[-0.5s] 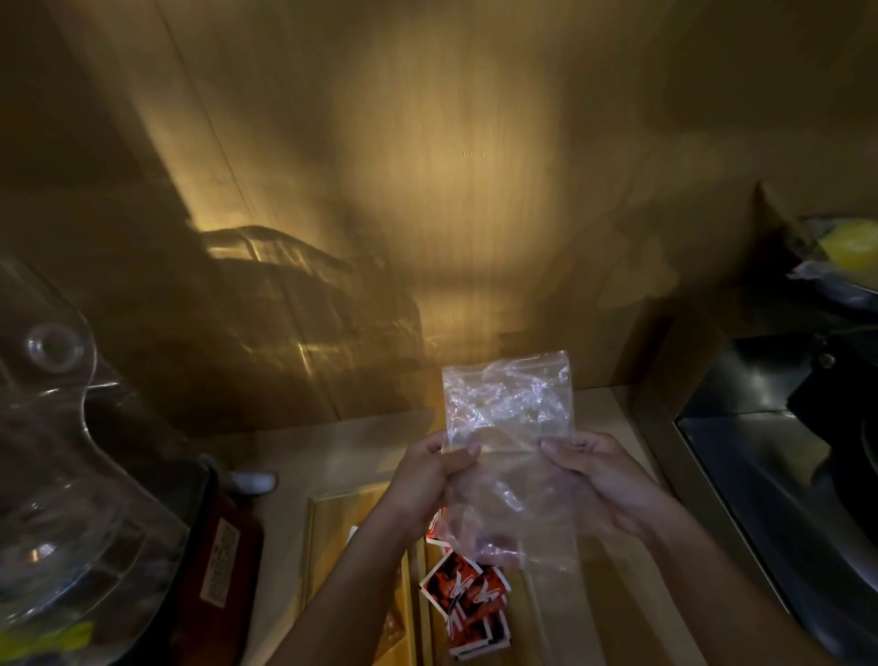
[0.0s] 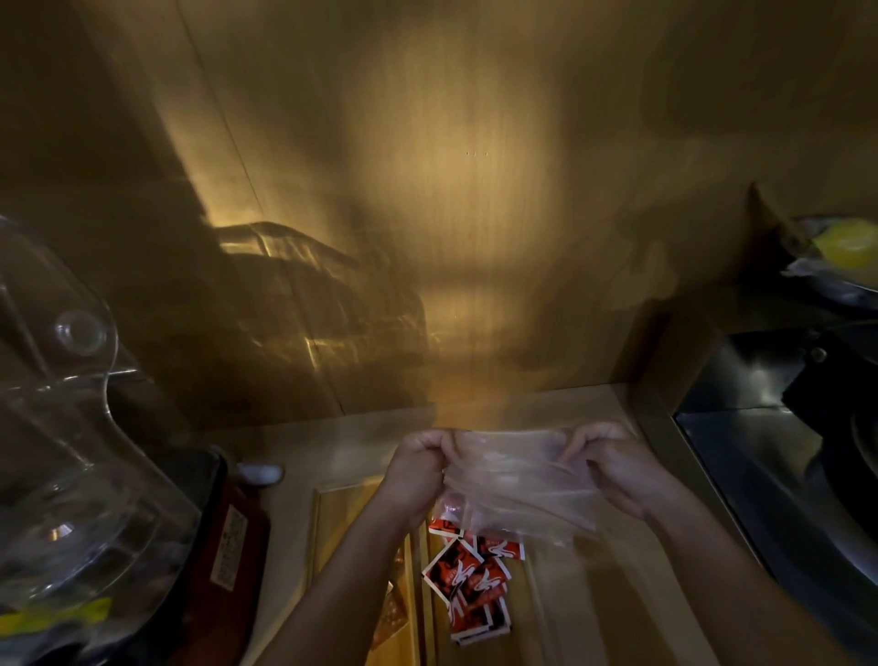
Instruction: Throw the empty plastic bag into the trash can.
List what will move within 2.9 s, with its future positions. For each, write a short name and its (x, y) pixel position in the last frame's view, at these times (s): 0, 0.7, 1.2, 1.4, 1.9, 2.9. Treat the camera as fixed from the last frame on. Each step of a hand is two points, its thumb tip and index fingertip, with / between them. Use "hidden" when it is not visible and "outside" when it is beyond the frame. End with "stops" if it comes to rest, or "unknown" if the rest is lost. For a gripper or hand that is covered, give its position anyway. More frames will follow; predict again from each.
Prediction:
clear empty plastic bag: (516, 483) (513, 503) (472, 495) (451, 512) (328, 619) outside
left hand: (452, 465)/(467, 466) (488, 522)/(493, 503) (455, 514)/(452, 500) (442, 550)/(428, 519) outside outside
right hand: (562, 458)/(562, 462) (543, 441)/(519, 432) (499, 507)/(503, 473) (484, 520)/(485, 500) (366, 599)/(360, 599) outside

